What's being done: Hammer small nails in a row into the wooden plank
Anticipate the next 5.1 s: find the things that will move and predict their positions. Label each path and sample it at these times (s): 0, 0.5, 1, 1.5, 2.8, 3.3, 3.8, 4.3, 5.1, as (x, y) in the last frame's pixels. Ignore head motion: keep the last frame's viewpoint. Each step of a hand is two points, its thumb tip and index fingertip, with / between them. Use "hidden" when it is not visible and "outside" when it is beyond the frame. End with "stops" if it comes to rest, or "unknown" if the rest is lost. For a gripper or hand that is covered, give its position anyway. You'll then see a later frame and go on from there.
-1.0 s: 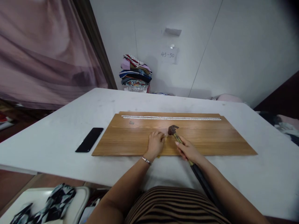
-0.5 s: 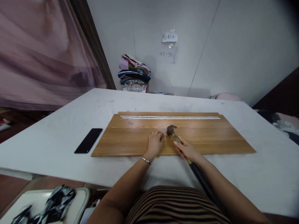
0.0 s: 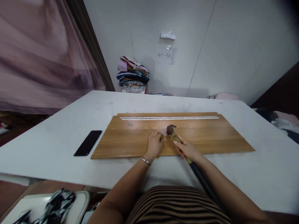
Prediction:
left hand: (162, 138)/(164, 138) (162, 138)/(164, 137) (162, 137)/(163, 136) (162, 138)/(163, 137) (162, 138)/(164, 137) (157, 140)/(159, 135) (154, 142)/(156, 141) stops

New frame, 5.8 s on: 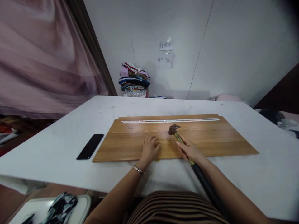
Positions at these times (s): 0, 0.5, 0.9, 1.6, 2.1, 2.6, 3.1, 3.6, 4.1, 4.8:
left hand: (159, 144)/(160, 139) (167, 139)/(168, 141) (166, 139)/(167, 140) (166, 139)/(167, 140) (153, 142)/(154, 138) (152, 143)/(153, 141) stops
right hand: (175, 142)/(174, 136) (186, 139)/(184, 141) (186, 139)/(181, 137) (185, 141)/(181, 139) (180, 144)/(182, 145) (174, 146)/(172, 139) stops

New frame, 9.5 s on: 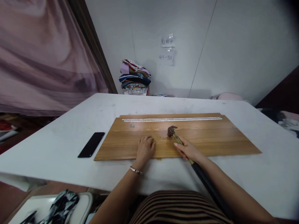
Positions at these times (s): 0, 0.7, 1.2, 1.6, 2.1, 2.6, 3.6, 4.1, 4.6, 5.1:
claw hammer with yellow and black handle: (192, 162) (191, 162) (191, 162) (192, 162) (191, 162) (191, 162) (192, 163) (191, 155) (161, 145) (146, 166)
left hand: (153, 142)/(155, 141) (153, 142)/(155, 141) (153, 142)/(155, 141) (153, 142)/(154, 141) (153, 142)/(154, 141) (153, 142)/(155, 141) (153, 142)/(155, 141) (154, 139)/(155, 138) (172, 117)/(171, 127) (161, 136)/(162, 144)
right hand: (173, 144)/(171, 137) (173, 144)/(172, 136) (173, 144)/(172, 137) (173, 144)/(172, 136) (173, 144)/(172, 137) (173, 144)/(172, 137) (173, 144)/(172, 138) (176, 135)/(175, 131) (163, 133)/(167, 116) (199, 130)/(197, 126)

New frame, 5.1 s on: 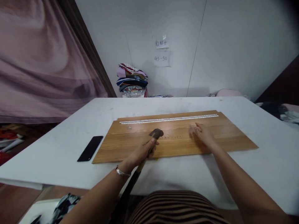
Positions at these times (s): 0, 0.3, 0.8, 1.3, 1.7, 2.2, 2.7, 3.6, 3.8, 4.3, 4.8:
claw hammer with yellow and black handle: (141, 167) (146, 163) stops
left hand: (155, 137)/(157, 144) (160, 134)/(162, 141) stops
right hand: (195, 128)/(193, 124) (194, 131)/(192, 130) stops

